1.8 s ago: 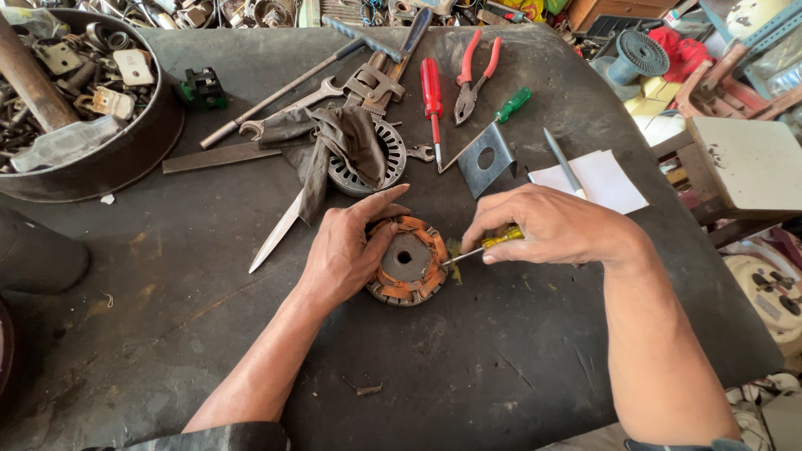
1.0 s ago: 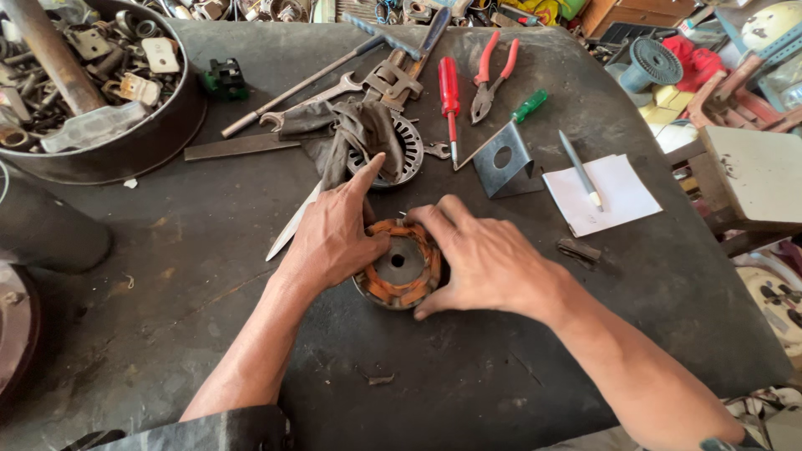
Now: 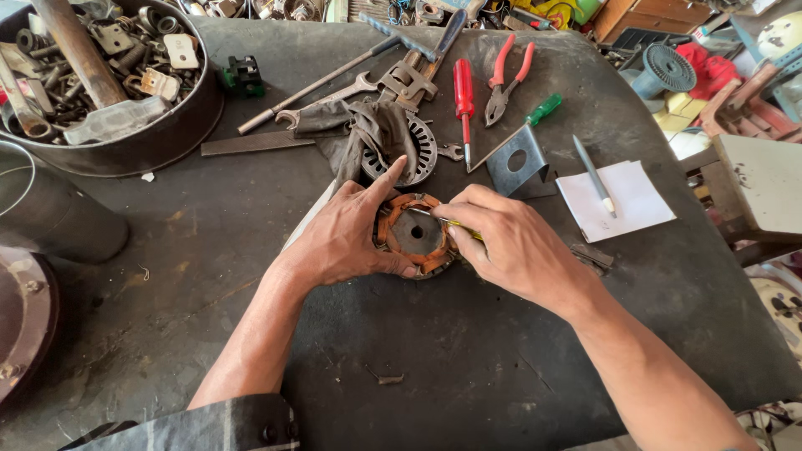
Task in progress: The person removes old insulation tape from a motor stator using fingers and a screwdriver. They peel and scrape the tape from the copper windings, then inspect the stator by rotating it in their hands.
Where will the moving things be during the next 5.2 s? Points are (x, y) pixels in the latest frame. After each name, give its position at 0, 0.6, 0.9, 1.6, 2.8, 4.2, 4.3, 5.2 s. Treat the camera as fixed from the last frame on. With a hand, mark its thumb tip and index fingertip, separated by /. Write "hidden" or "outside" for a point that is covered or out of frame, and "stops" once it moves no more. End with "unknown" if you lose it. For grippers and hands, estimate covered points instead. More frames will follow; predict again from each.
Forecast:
yellow-handled screwdriver: (456, 224) hidden hidden (446, 209) (453, 180) (461, 189) (460, 189) (466, 197)
right hand: (456, 232)/(439, 208) (447, 236)/(441, 209) (452, 236)/(448, 209) (446, 213)/(433, 185) (424, 207)/(428, 193) (458, 207)/(460, 210) (453, 207)/(456, 210) (437, 215)/(441, 197)

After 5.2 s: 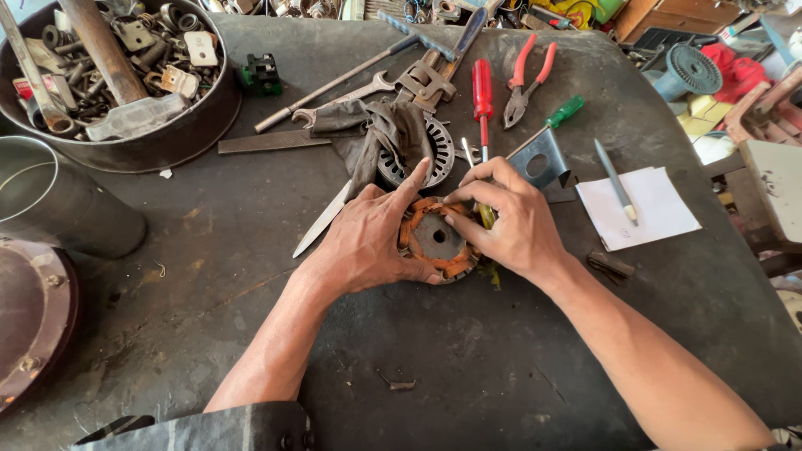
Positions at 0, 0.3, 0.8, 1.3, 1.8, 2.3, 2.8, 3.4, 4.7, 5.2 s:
yellow-handled screwdriver: (481, 200) (481, 197) (485, 218) (493, 223) (501, 258) (523, 269) (541, 339) (528, 260) stops
curved orange strip of insulation: hidden hidden hidden hidden hidden (484, 261) (527, 376) (543, 319) stops
left hand: (440, 293)/(421, 157) (437, 293)/(420, 157) (458, 296)/(433, 161) (463, 289)/(437, 159) (464, 293)/(439, 162) (464, 294)/(441, 162) (461, 296)/(443, 166) (454, 301)/(457, 167) (451, 302)/(454, 168) (433, 301)/(445, 166)
right hand: (451, 218)/(455, 200) (460, 210)/(463, 208) (466, 212)/(466, 209) (479, 212)/(474, 217) (475, 244)/(475, 236) (496, 256)/(496, 253) (512, 332)/(500, 328) (506, 254)/(500, 231) (500, 227)/(492, 213) (482, 256)/(473, 242)

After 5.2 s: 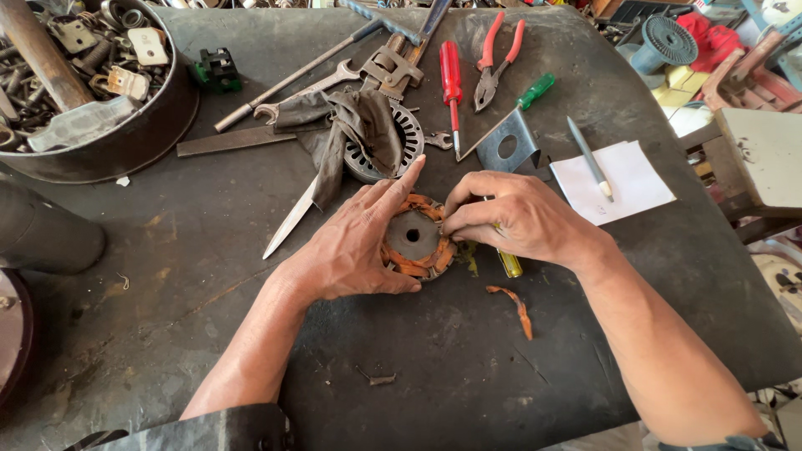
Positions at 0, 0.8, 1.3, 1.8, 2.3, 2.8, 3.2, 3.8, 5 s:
motor stator with copper windings: (412, 238) (412, 238) (412, 238) (414, 237) (419, 234) (415, 250) (417, 263) (418, 271) (418, 271)
left hand: (416, 292)/(418, 154) (415, 293)/(419, 159) (414, 292)/(421, 159) (423, 290)/(419, 151) (422, 283)/(406, 142) (410, 318)/(408, 161) (400, 327)/(420, 174) (399, 333)/(430, 187) (396, 335)/(432, 187)
right hand: (462, 243)/(452, 229) (460, 227)/(459, 213) (467, 233)/(466, 220) (475, 205)/(464, 189) (458, 260)/(438, 190) (453, 279)/(441, 203) (464, 294)/(451, 218) (461, 269)/(444, 250) (477, 262)/(477, 246)

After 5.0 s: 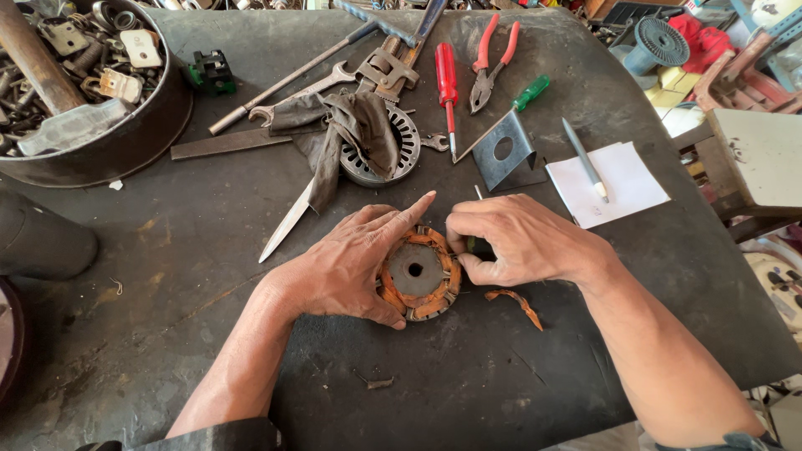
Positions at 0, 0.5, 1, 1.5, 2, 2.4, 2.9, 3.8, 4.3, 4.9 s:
motor stator with copper windings: (415, 273) (416, 272) (416, 273) (416, 273) (415, 272) (416, 273) (424, 256) (415, 266) (416, 270) (416, 261)
left hand: (393, 337)/(429, 189) (394, 335)/(426, 190) (393, 335)/(425, 192) (392, 335)/(426, 192) (392, 338)/(429, 191) (406, 349)/(445, 191) (420, 311)/(428, 160) (403, 313)/(431, 181) (398, 312)/(431, 188) (399, 300)/(430, 182)
right hand: (474, 263)/(474, 247) (475, 260)/(474, 246) (468, 264)/(464, 249) (476, 263)/(473, 245) (474, 252)/(472, 238) (467, 260)/(466, 245) (475, 265)/(449, 220) (445, 291)/(436, 249) (446, 294)/(439, 253) (443, 279)/(433, 241)

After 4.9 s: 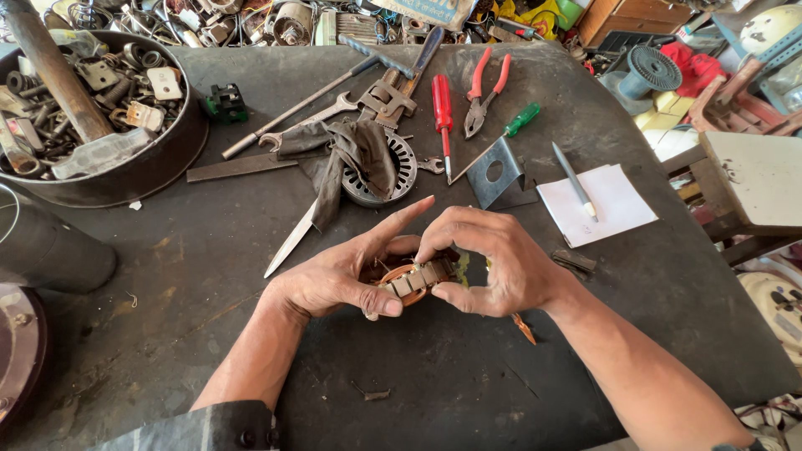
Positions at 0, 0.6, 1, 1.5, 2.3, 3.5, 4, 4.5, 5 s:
motor stator with copper windings: (414, 277) (414, 285) (420, 303) (417, 308) (420, 320) (422, 346) (421, 336) (418, 292) (426, 252)
yellow-handled screwdriver: (487, 259) (487, 259) (477, 232) (455, 235) (440, 249) (448, 334) (453, 361) (469, 270) (482, 197)
left hand: (396, 314)/(428, 202) (392, 324)/(438, 212) (403, 346)/(458, 233) (404, 352)/(462, 259) (406, 364)/(453, 288) (412, 393)/(481, 258) (413, 384)/(480, 249) (417, 312)/(457, 227) (415, 221)/(415, 178)
right hand: (439, 294)/(430, 258) (501, 250)/(472, 241) (487, 244)/(476, 222) (461, 251)/(475, 152) (456, 256)/(440, 163) (455, 353)/(405, 319) (458, 382)/(423, 339) (451, 286)/(444, 247) (458, 212)/(458, 194)

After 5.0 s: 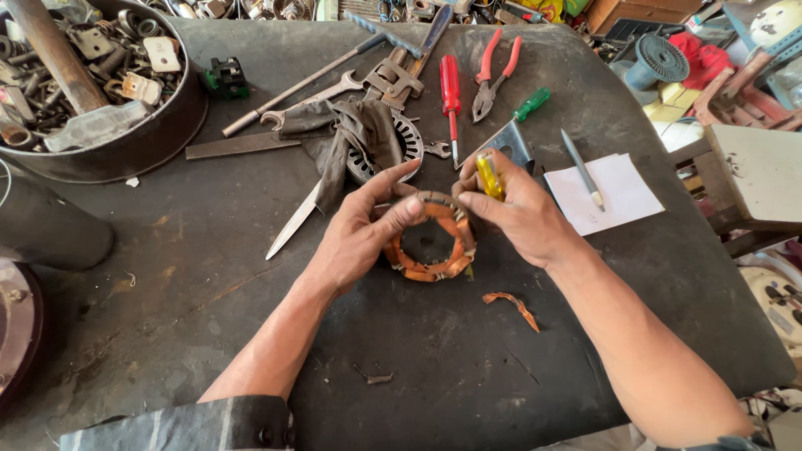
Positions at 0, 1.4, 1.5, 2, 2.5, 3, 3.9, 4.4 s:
motor stator with copper windings: (429, 238) (428, 235) (427, 235) (431, 237) (434, 244) (425, 288) stops
yellow-handled screwdriver: (490, 183) (481, 180) (482, 180) (491, 183) (488, 191) (489, 242) (476, 280) (492, 262)
left hand: (420, 206)/(420, 162) (426, 214)/(437, 182) (427, 215)/(436, 182) (429, 218)/(440, 181) (455, 253)/(443, 184) (421, 337)/(462, 218) (415, 321)/(461, 201) (416, 322)/(461, 204)
right hand: (462, 198)/(463, 180) (462, 190)/(468, 186) (464, 191)/(469, 187) (466, 194)/(464, 180) (465, 208)/(464, 200) (456, 287)/(456, 258) (454, 300)/(461, 262) (464, 270)/(474, 247)

